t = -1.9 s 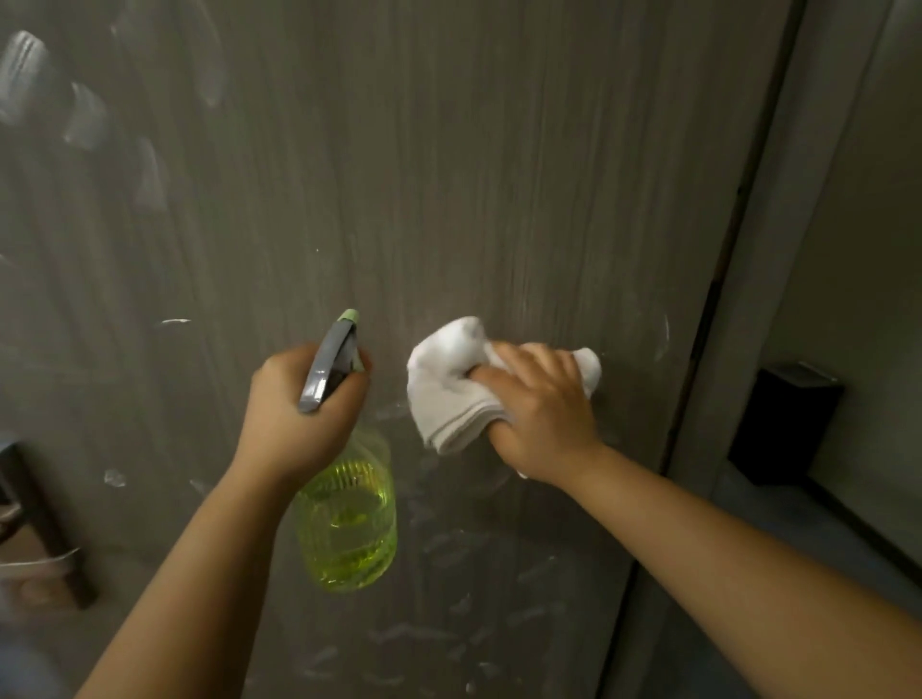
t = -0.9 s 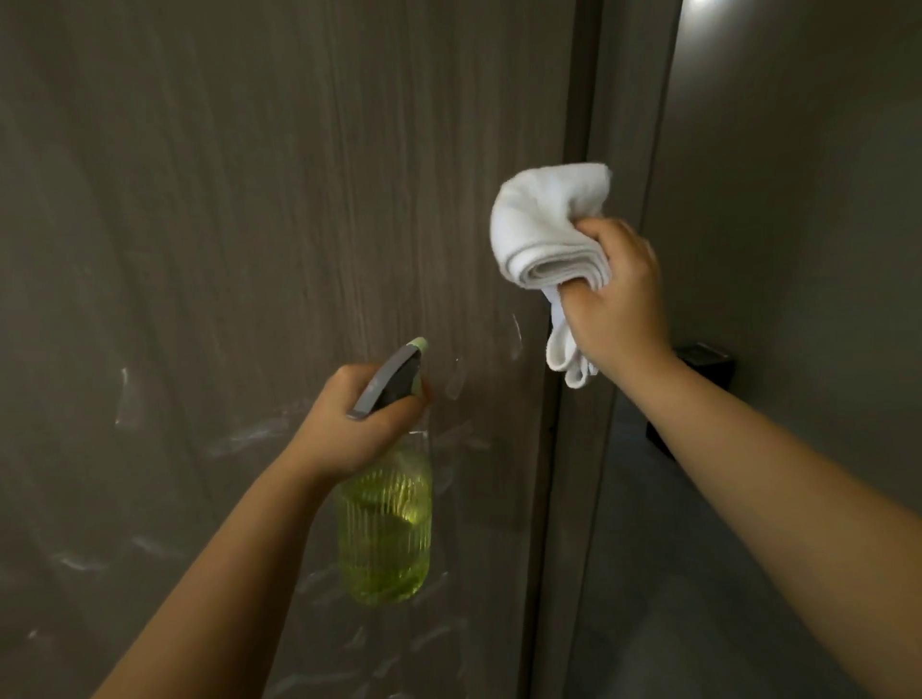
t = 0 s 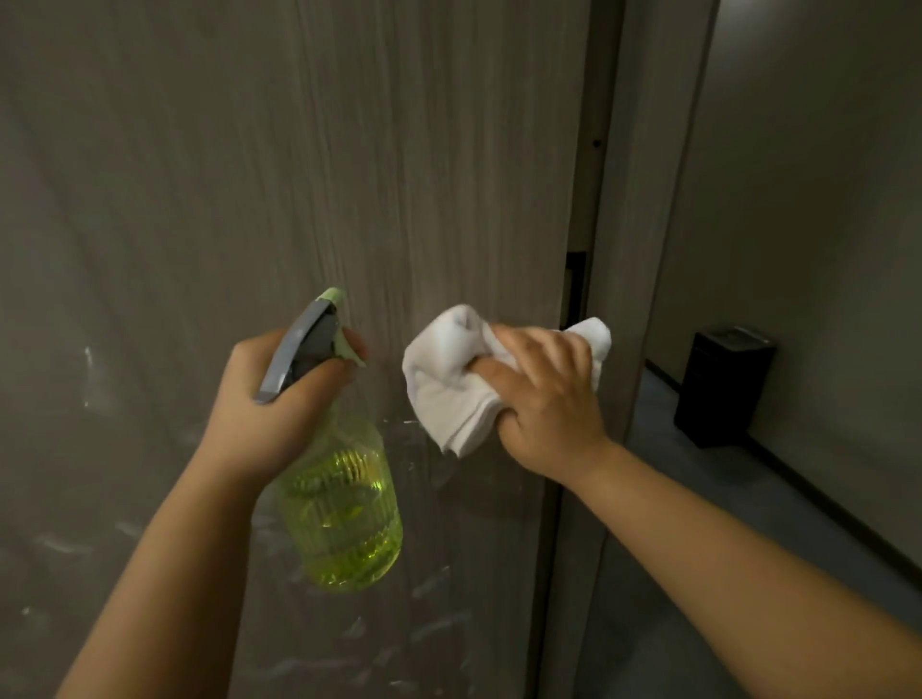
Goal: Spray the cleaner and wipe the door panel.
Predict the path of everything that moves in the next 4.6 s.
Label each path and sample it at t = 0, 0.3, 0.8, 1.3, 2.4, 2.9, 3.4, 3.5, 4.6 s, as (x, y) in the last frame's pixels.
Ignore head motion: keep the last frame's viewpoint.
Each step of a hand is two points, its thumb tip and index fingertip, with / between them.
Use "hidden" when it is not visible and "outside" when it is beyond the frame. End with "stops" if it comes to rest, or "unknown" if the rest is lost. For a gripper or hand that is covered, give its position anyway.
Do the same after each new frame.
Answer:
green spray bottle: (334, 464) (318, 472) (297, 504) (245, 596) (288, 605) (266, 579) (272, 593) (274, 586) (251, 636)
white towel: (475, 375) (480, 218) (461, 426) (494, 352) (406, 346) (420, 442) (424, 364) (422, 325) (431, 472)
left hand: (349, 362)/(362, 356) (339, 369)/(360, 371) (317, 403)/(321, 400) (278, 477)/(300, 449) (313, 514)/(338, 492) (281, 498)/(308, 473) (288, 504)/(313, 477) (287, 502)/(311, 473) (269, 540)/(295, 511)
right hand: (498, 384)/(473, 357) (496, 247)/(481, 211) (473, 446)/(447, 425) (499, 351)/(493, 327) (435, 374)/(412, 340) (433, 462)/(409, 448) (452, 389)/(426, 350) (451, 353)/(426, 319) (461, 492)/(432, 460)

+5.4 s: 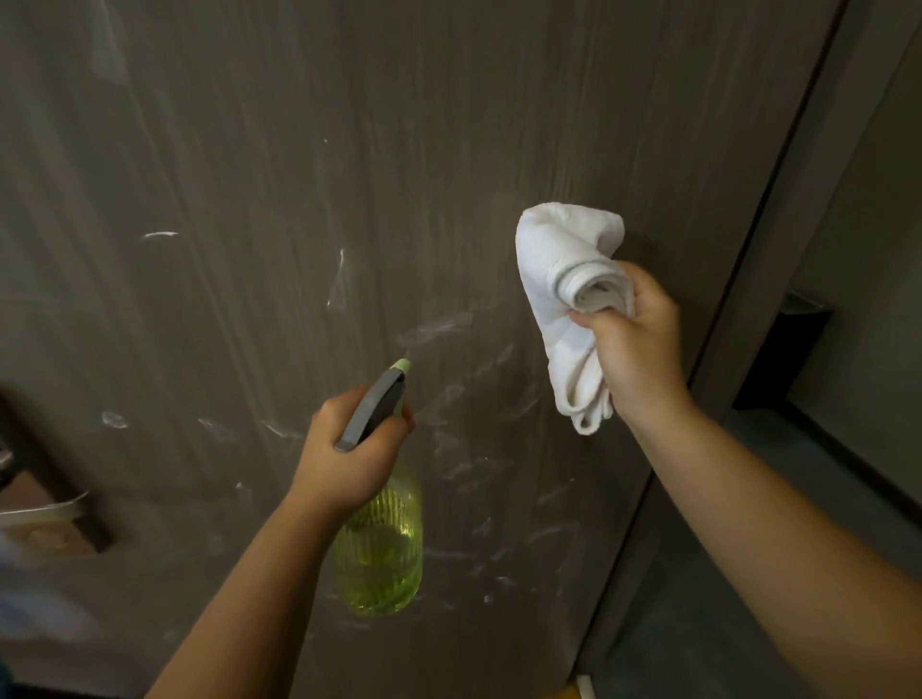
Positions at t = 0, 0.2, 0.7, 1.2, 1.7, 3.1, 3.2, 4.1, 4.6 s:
green spray bottle: (379, 504) (369, 495) (330, 455) (318, 462) (323, 457) (276, 463) (259, 464) (170, 462) (143, 445)
white towel: (572, 300) (537, 253) (446, 302) (428, 357) (422, 320) (383, 139) (339, 112) (308, 209) (288, 326)
left hand: (405, 421)/(405, 430) (391, 415)/(406, 418) (334, 382)/(354, 362) (318, 389)/(342, 368) (320, 390)/(341, 369) (284, 377)/(307, 365) (268, 380)/(293, 361) (172, 374)/(198, 357) (134, 359)/(166, 344)
right hand: (575, 303)/(576, 269) (551, 270)/(536, 237) (452, 323)/(435, 298) (448, 368)/(421, 344) (433, 334)/(409, 320) (410, 170)/(394, 121) (364, 146)/(348, 96) (327, 233)/(313, 191) (289, 352)/(278, 317)

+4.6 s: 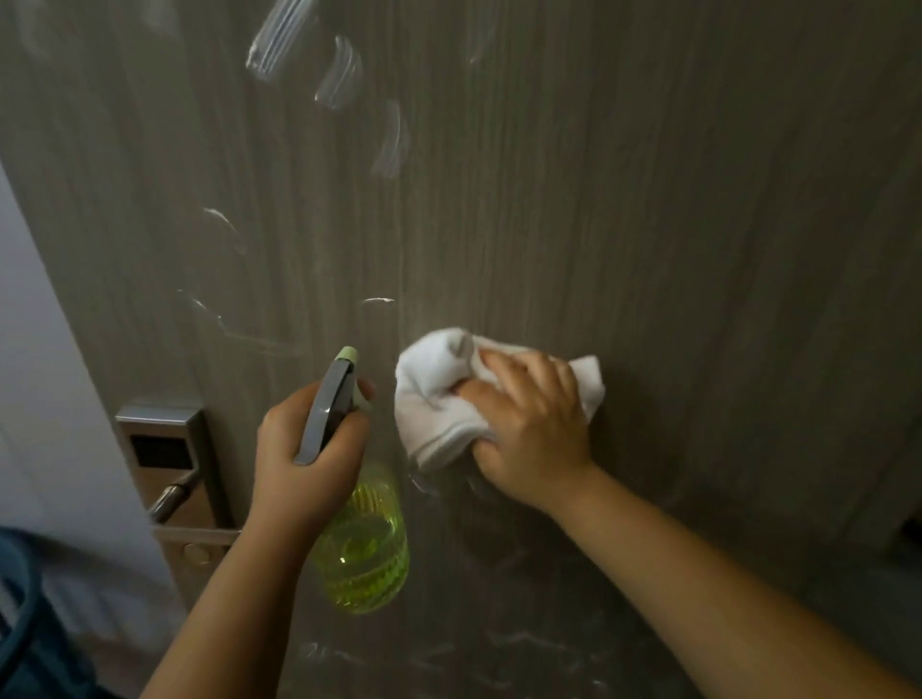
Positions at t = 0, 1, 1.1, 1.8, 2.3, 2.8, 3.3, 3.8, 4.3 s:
green spray bottle: (356, 497) (340, 319) (336, 299) (289, 288) (193, 311) (220, 306) (173, 280) (145, 142) (141, 115)
white towel: (473, 393) (559, 95) (555, 69) outside (387, 58) (403, 15) (380, 182) outside outside
left hand: (359, 415)/(379, 402) (368, 187)/(390, 190) (360, 160)/(384, 170) (298, 147)/(315, 124) (207, 169)/(212, 110) (216, 198)/(234, 193) (191, 112)/(210, 145) outside outside
right hand: (473, 419)/(462, 383) (575, 93)/(574, 77) (571, 66)/(568, 46) outside (403, 96)/(405, 45) (415, 54)/(415, 5) (401, 198)/(385, 159) outside outside

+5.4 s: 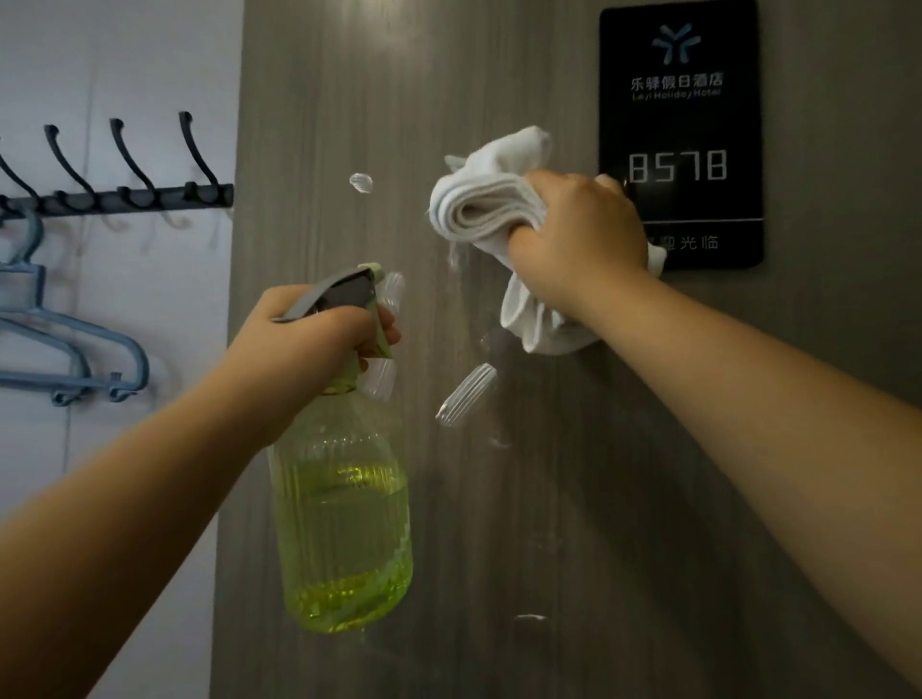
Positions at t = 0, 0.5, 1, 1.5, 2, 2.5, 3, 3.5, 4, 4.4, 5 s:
green spray bottle: (341, 464) (314, 482) (358, 437) (356, 414) (323, 366) (287, 381) (278, 389) (270, 396) (345, 421) (354, 435) (277, 436)
white towel: (511, 228) (491, 406) (649, 221) (594, 170) (489, 111) (436, 258) (435, 198) (495, 245) (454, 267) (445, 323) (543, 317)
left hand: (350, 341)/(374, 331) (343, 353)/(359, 329) (390, 304)/(419, 308) (391, 274)/(413, 277) (346, 242)/(364, 234) (303, 269)/(330, 268) (302, 268)/(318, 264) (313, 240)/(313, 252) (450, 222)/(386, 216) (381, 276)/(384, 261) (341, 240)/(302, 249)
right hand: (523, 213)/(518, 203) (492, 398)/(482, 383) (674, 193)/(654, 196) (611, 139)/(595, 130) (481, 107)/(492, 85) (444, 271)/(442, 244) (436, 205)/(440, 177) (492, 234)/(483, 206) (445, 220)/(429, 215) (432, 281)/(500, 247) (537, 236)/(565, 237)

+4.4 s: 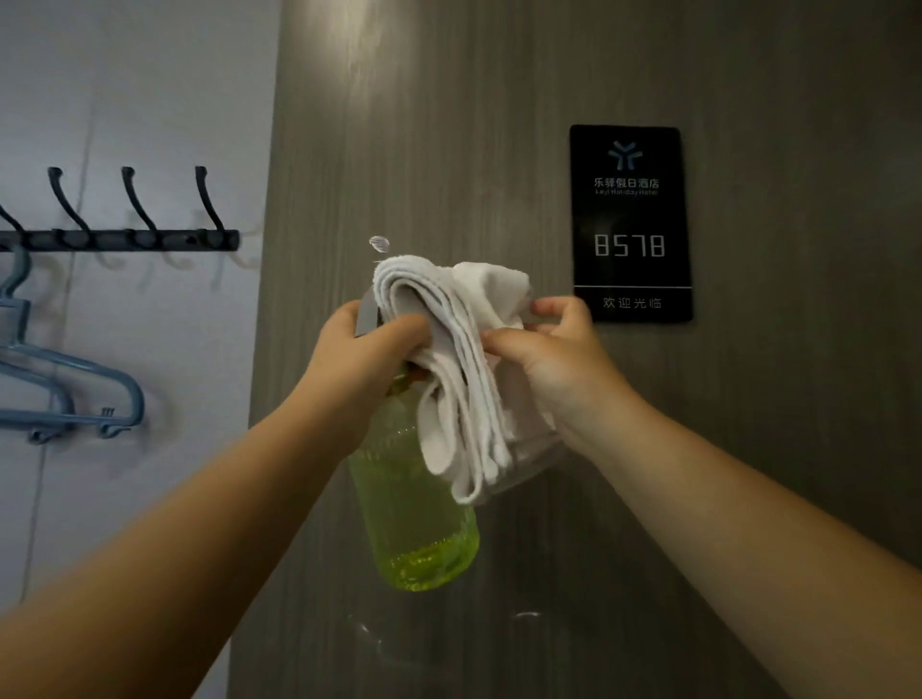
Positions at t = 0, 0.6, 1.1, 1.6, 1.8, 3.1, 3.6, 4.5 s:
green spray bottle: (403, 458) (339, 461) (373, 469) (387, 458) (390, 447) (405, 357) (391, 360) (328, 385)
white towel: (473, 368) (540, 361) (459, 373) (445, 369) (455, 373) (587, 235) (522, 153) (496, 201)
left hand: (427, 332)/(425, 319) (399, 305)/(358, 308) (461, 321)/(401, 310) (412, 347)/(380, 320) (425, 352)/(405, 317) (439, 253)/(440, 256) (411, 239)/(411, 240) (352, 255)/(355, 261)
right hand: (465, 336)/(509, 309) (538, 302)/(554, 301) (455, 321)/(434, 342) (414, 318)/(439, 316) (454, 322)/(410, 356) (574, 191)/(592, 204) (504, 142)/(543, 84) (498, 233)/(505, 186)

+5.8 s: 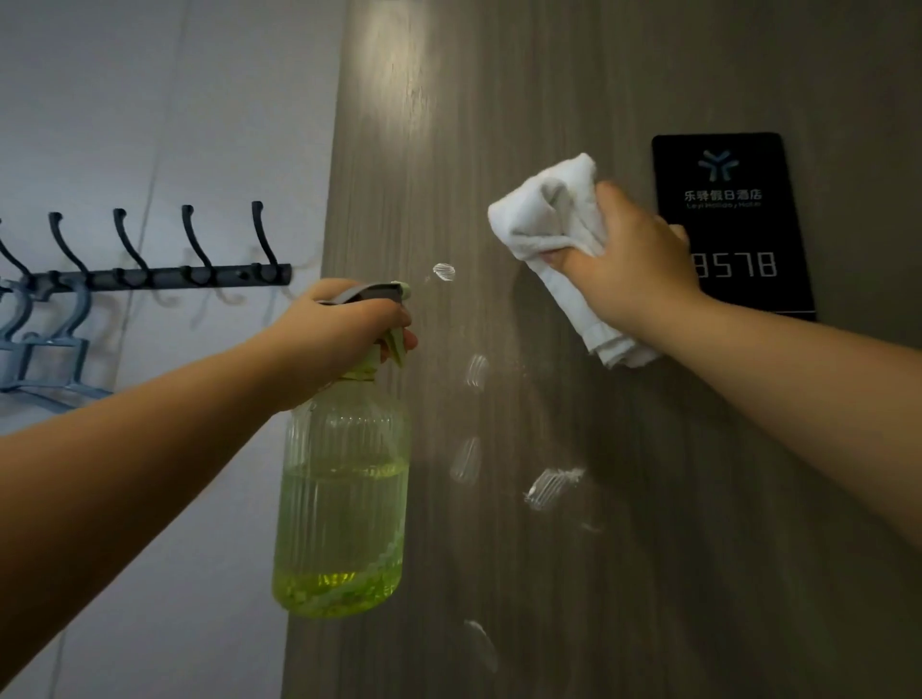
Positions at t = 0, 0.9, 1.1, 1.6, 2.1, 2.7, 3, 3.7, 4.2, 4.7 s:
green spray bottle: (346, 461) (299, 489) (288, 495) (290, 507) (295, 594) outside outside outside outside outside
white towel: (569, 252) (476, 359) (475, 251) (473, 353) (504, 359) (576, 435) (535, 410) (389, 510) (420, 347) (399, 579)
left hand: (402, 314)/(407, 318) (359, 345)/(344, 353) (340, 350)/(339, 354) (352, 362)/(335, 363) (361, 428)/(371, 428) (363, 558)/(369, 589) (338, 583)/(351, 606) (283, 580)/(287, 607) (246, 636)/(248, 661) (249, 658)/(253, 679)
right hand: (539, 232)/(574, 212) (469, 383)/(447, 353) (479, 276)/(464, 234) (464, 380)/(450, 352) (492, 379)/(505, 340) (552, 410)/(574, 380) (501, 398)/(529, 366) (366, 530)/(361, 496) (429, 383)/(423, 334) (387, 618)/(370, 576)

